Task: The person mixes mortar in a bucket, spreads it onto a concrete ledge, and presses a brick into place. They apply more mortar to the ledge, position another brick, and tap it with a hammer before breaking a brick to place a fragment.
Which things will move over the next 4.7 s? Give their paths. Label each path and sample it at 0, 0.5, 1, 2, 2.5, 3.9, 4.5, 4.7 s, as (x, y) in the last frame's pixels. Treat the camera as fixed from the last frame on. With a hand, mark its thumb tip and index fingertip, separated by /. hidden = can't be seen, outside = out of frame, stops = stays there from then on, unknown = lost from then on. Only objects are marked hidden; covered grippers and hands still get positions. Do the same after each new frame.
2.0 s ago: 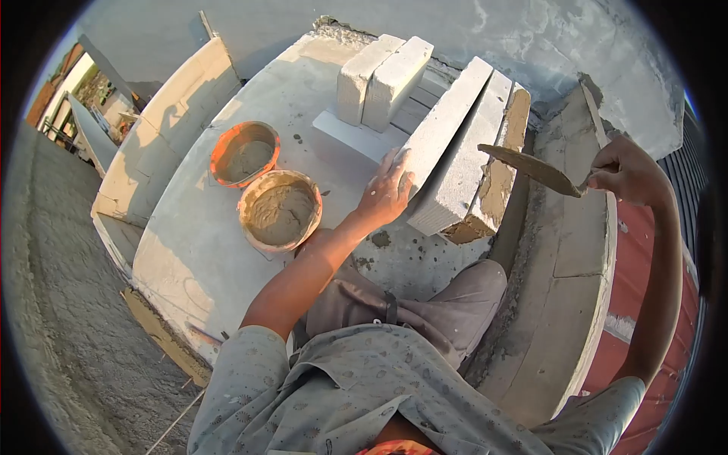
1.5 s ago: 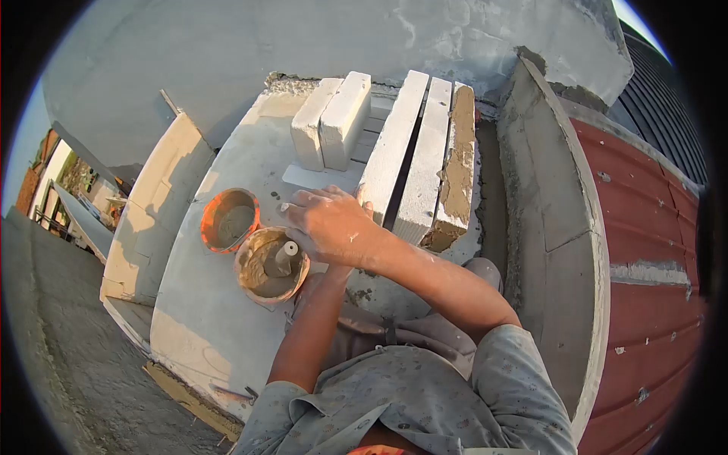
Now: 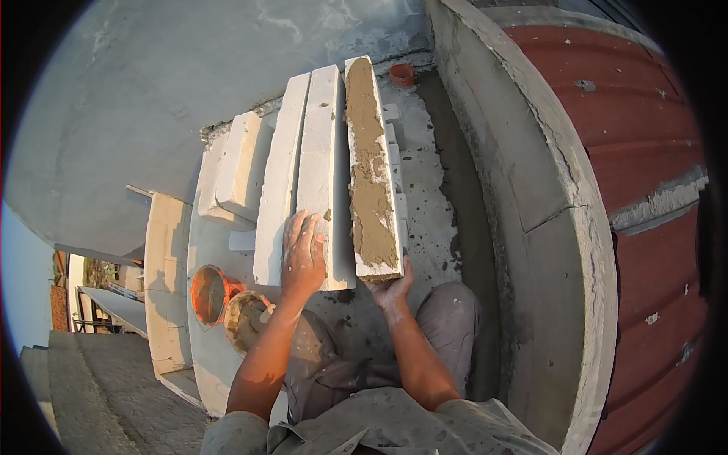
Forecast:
long white block with mortared edge: (372, 171) (377, 171) (372, 174) (397, 290) (439, 343) (490, 419) stops
left hand: (318, 237)/(315, 220) (318, 240)/(313, 218) (321, 240)/(316, 219) (399, 131)/(393, 159) (401, 132)/(413, 147) (480, 360)/(493, 350) (481, 363)/(495, 353) (490, 369)/(500, 345)
right hand: (408, 256)/(384, 247) (401, 258)/(378, 249) (401, 258)/(376, 250) (430, 385)/(419, 377) outside/(487, 445) outside outside outside

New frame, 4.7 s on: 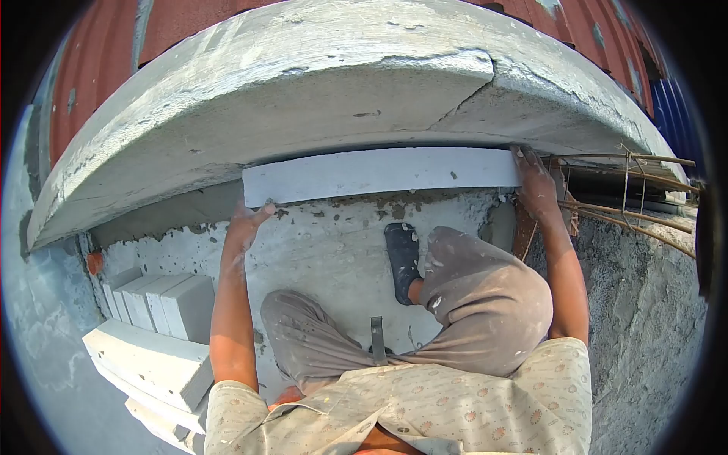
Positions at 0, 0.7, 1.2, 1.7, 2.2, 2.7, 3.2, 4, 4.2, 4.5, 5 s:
long white block with mortared edge: (384, 173) (387, 171) (398, 155) stops
left hand: (276, 202)/(263, 182) (264, 178)/(253, 174) (269, 225)/(252, 223) (290, 346)/(277, 351) (316, 350)/(291, 359) (323, 347)/(290, 360) (303, 352)/(282, 346) (266, 311)/(262, 308) (270, 281)/(266, 277) (302, 294)/(290, 282) (288, 272)/(272, 261)
right hand: (531, 180)/(515, 144) (511, 140)/(507, 162) (547, 150)/(527, 140) (345, 273)/(355, 265) (347, 205)/(357, 198) (305, 299)/(308, 287) (514, 316)/(515, 314) (436, 388)/(436, 387) (437, 385)/(439, 381) (429, 380)/(437, 379) (440, 325)/(445, 324)

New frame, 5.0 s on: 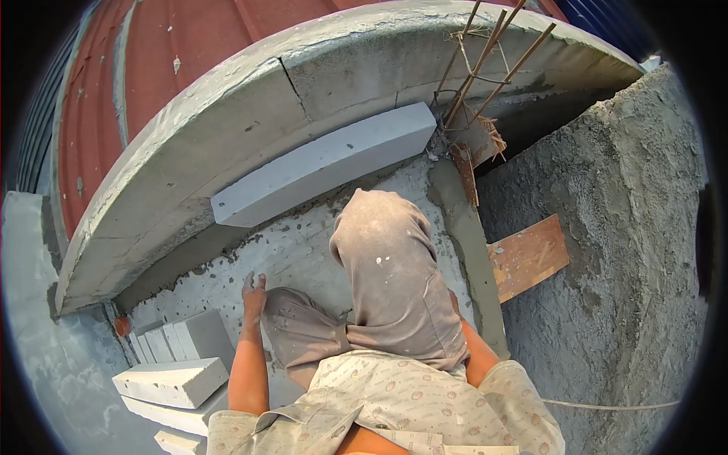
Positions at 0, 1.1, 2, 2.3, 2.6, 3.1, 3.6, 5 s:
long white block with mortared edge: (326, 163) (323, 168) (307, 173) (311, 169) (311, 167) (300, 169) (293, 169) (239, 238)
claw hammer: hidden (392, 113) (292, 139) (359, 111) (373, 108) (380, 116) (377, 113) hidden
left hand: (263, 275)/(253, 273) (222, 196)/(215, 201) (220, 195)/(212, 198) (223, 196)/(218, 200) (223, 197)/(216, 201) (223, 196)/(215, 201) (223, 197)/(212, 202) outside
right hand: (429, 300)/(438, 298) (423, 134)/(426, 119) (358, 147)/(350, 127) (401, 142)/(400, 127) (415, 135)/(415, 116) (419, 141)/(424, 124) (414, 134)/(420, 115) (333, 172)/(332, 170)

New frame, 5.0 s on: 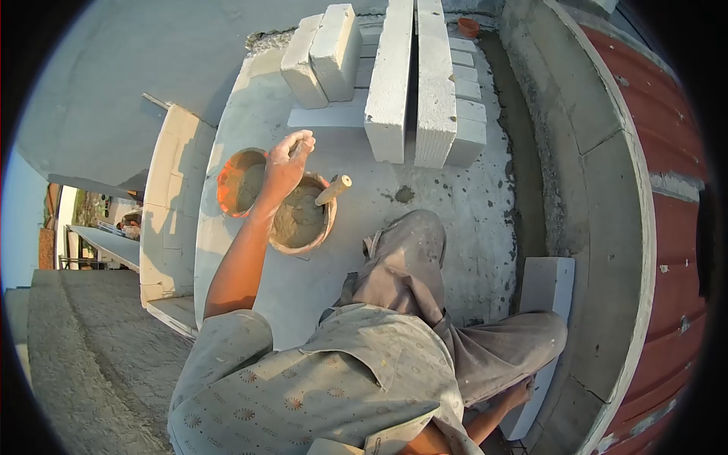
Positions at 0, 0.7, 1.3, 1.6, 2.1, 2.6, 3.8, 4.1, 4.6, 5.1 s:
steel trowel with wooden handle: (328, 195) (325, 207) (329, 207) (337, 214) (443, 183) (534, 239) (526, 254) (534, 247) (514, 270) (551, 247)
left hand: (313, 139)/(310, 135) (265, 223)/(269, 225) (279, 195)/(277, 197) (263, 207)/(267, 208) (352, 117)/(341, 106) (456, 106)/(436, 73) stops
right hand: (532, 374)/(532, 368) (343, 204)/(348, 205) (360, 223)/(361, 222) (388, 250)/(390, 237) (459, 255)/(468, 245) (513, 257)/(506, 262) (521, 278)/(509, 277) (510, 265)/(511, 269) (489, 275)/(491, 281) (557, 272)/(558, 274)

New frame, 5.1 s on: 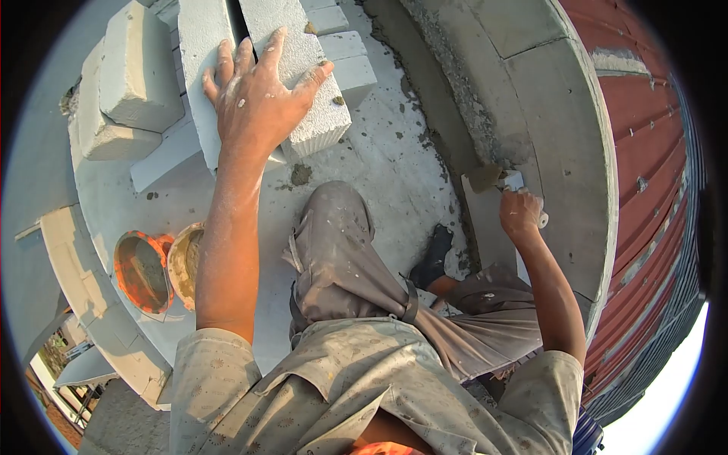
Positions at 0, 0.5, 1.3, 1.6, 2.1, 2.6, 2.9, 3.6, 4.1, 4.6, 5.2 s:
steel trowel with wooden handle: (498, 182) (535, 201) (253, 258) (248, 264) (331, 241) (561, 259) (551, 255) (552, 250) (561, 259) (437, 225) (224, 265)
left hand: (325, 75)/(278, 33) (323, 73)/(280, 32) (306, 81)/(281, 37) stops
right hand: (511, 203)/(512, 202) (567, 258)/(570, 230) (264, 266)/(266, 262) (294, 256)/(276, 244) (377, 263)/(374, 235) (556, 288)/(557, 296) (548, 277)/(550, 285) (554, 274)/(552, 284) (563, 290)/(561, 299) (474, 279)/(476, 259) (245, 278)/(242, 272)

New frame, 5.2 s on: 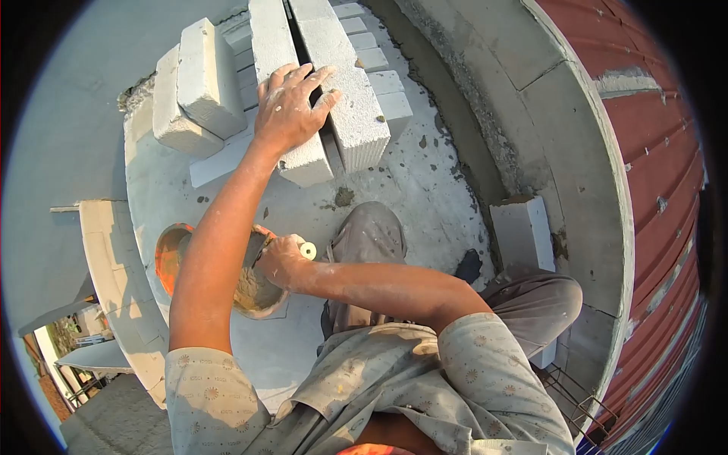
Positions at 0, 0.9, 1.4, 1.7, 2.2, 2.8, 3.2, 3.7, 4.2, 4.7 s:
steel trowel with wooden handle: (268, 257) (280, 280) (399, 203) (403, 138) (410, 83) (435, 60) (262, 252) (271, 278) (338, 233) (441, 112)
left hand: (335, 98)/(327, 71) (329, 96)/(322, 70) (322, 88)/(314, 64) (315, 84)/(306, 64) (311, 85)/(305, 69) (311, 85)/(309, 69) (313, 84)/(310, 66) (312, 84)/(310, 66) (314, 83)/(314, 64) (312, 85)/(308, 68)
right hand: (285, 272)/(284, 267) (295, 281)/(303, 289) (443, 293)/(419, 271) (392, 201)/(403, 178) (413, 127)/(423, 109) (452, 132)/(442, 108) (290, 265)/(296, 259) (286, 283)/(296, 287) (378, 252)/(378, 258) (479, 162)/(463, 165)

